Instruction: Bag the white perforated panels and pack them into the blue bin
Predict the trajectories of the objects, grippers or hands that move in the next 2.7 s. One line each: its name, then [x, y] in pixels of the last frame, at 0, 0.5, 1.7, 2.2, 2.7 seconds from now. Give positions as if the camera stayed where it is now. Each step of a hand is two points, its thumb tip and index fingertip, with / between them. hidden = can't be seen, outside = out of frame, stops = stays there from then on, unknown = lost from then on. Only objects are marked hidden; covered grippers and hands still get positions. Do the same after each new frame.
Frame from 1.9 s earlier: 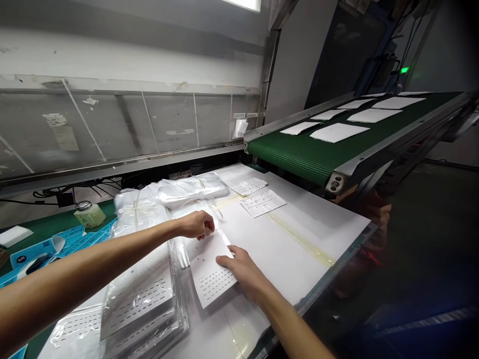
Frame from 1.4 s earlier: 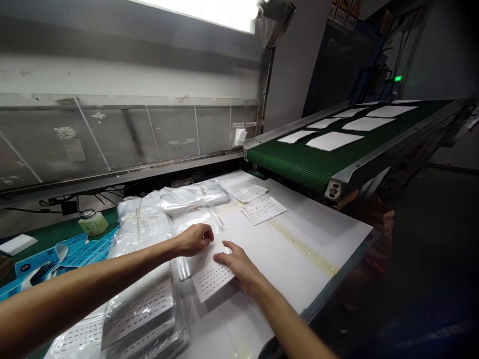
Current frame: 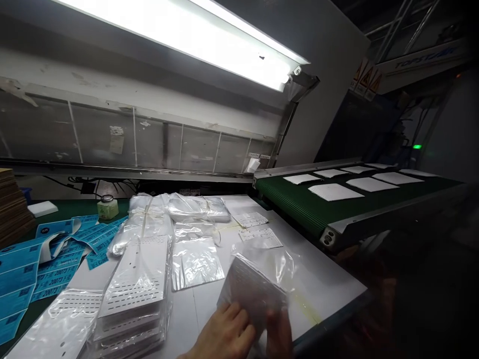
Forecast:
white perforated panel pair: [252, 297] [261, 293] [254, 301] [237, 315] [174, 325]
clear plastic bag: [260, 279] [267, 275] [254, 301] [238, 308] [177, 312]
left hand: [249, 326]/[248, 335] [245, 262]/[243, 251] [238, 308]/[232, 278] [220, 296]/[232, 307] [150, 333]/[176, 304]
right hand: [265, 302]/[263, 288] [268, 303]/[273, 284] [239, 334]/[245, 313] unknown

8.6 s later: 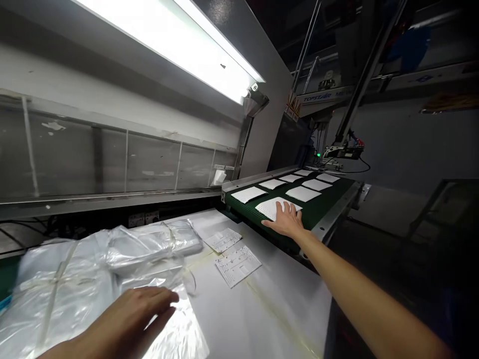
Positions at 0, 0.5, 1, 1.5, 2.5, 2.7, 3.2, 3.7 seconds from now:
white perforated panel: [275, 207] [278, 208] [285, 199] outside outside outside outside outside
white perforated panel: [249, 193] [253, 196] [224, 234] hidden hidden outside hidden hidden
left hand: [180, 298]/[192, 293] [256, 198]/[251, 193] [207, 222]/[210, 234] outside unknown
right hand: [265, 221]/[277, 205] [268, 214]/[276, 207] [271, 212]/[280, 201] unknown

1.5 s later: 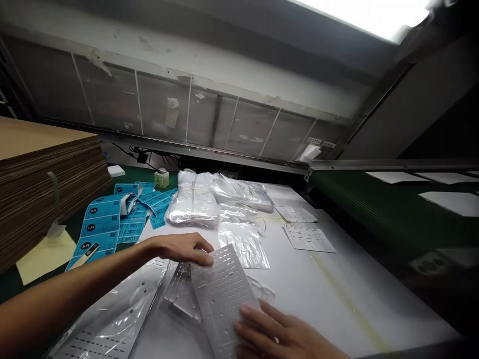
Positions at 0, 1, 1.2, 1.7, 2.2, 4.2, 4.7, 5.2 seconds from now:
white perforated panel: [226, 299] [218, 297] [216, 296] [206, 280] [191, 245] hidden hidden [315, 338]
white perforated panel: [183, 289] [218, 282] [217, 281] hidden hidden hidden hidden hidden
left hand: [215, 253]/[212, 262] [190, 303]/[198, 274] [196, 297]/[203, 278] [192, 255]/[192, 244] [173, 240]/[172, 228] [259, 260]/[258, 266] [255, 254]/[257, 258] [256, 248]/[256, 248]
right hand: outside/[244, 351] [247, 294]/[263, 280] [234, 295]/[265, 277] [261, 259]/[256, 251] [245, 256]/[245, 252] unknown

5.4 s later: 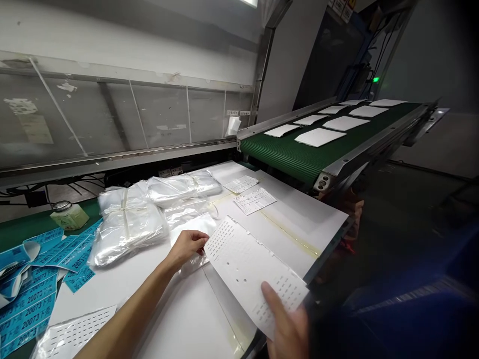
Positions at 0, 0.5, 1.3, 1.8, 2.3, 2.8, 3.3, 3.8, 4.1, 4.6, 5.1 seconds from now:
white perforated panel: [253, 273] [246, 271] [231, 261] [222, 254] [227, 243] [232, 246] [233, 251] [222, 257] [219, 256] [219, 260] [235, 260]
clear plastic bag: [195, 239] [196, 242] [201, 243] [200, 244] [201, 240] [200, 235] [206, 234] [204, 238] [204, 236] [203, 238] [214, 239]
left hand: [210, 240]/[211, 244] [203, 231]/[205, 233] [208, 223]/[209, 224] [208, 224]/[210, 223] [197, 217]/[202, 216] [195, 215]/[192, 218] [200, 218]/[197, 224] [198, 231]/[196, 234] [194, 233]/[193, 236] [200, 233]/[202, 235] [213, 252]/[219, 251]
right hand: [272, 281]/[284, 267] [254, 277]/[271, 265] [247, 254]/[245, 248] [237, 246]/[236, 241] [238, 242]/[241, 232] [246, 249]/[250, 239] [250, 259]/[251, 250] [239, 254]/[237, 245] [232, 254]/[230, 246] [232, 252]/[230, 242] [247, 257]/[245, 245]

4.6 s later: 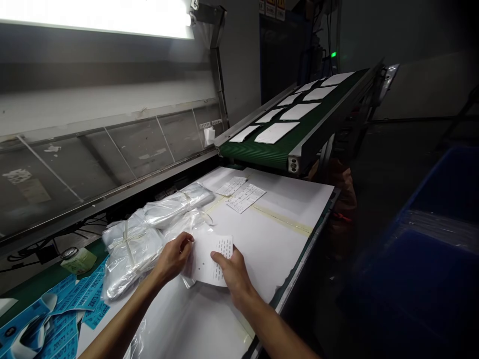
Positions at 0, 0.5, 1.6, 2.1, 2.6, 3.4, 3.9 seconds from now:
white perforated panel: [210, 259] [222, 256] [187, 287] [192, 297] [188, 281] outside outside
clear plastic bag: [193, 244] [197, 242] [185, 262] [194, 273] [190, 286] outside outside
left hand: [191, 241]/[194, 242] [202, 254]/[209, 252] [194, 293]/[201, 265] [200, 311]/[201, 285] [200, 287]/[203, 266] outside outside
right hand: [218, 249]/[218, 241] [231, 250]/[233, 240] [221, 272]/[218, 262] [216, 293]/[217, 262] unknown

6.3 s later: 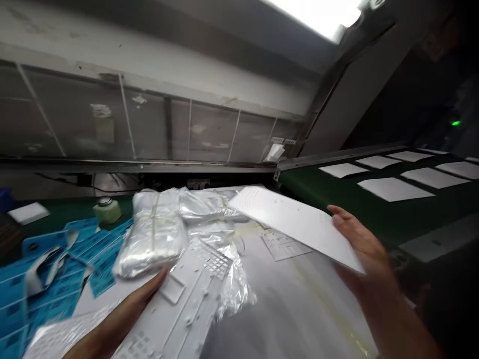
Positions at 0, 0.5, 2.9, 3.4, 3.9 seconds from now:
white perforated panel: [299, 224] outside hidden hidden outside
right hand: [324, 219]/[322, 213] [264, 317]/[254, 301] unknown

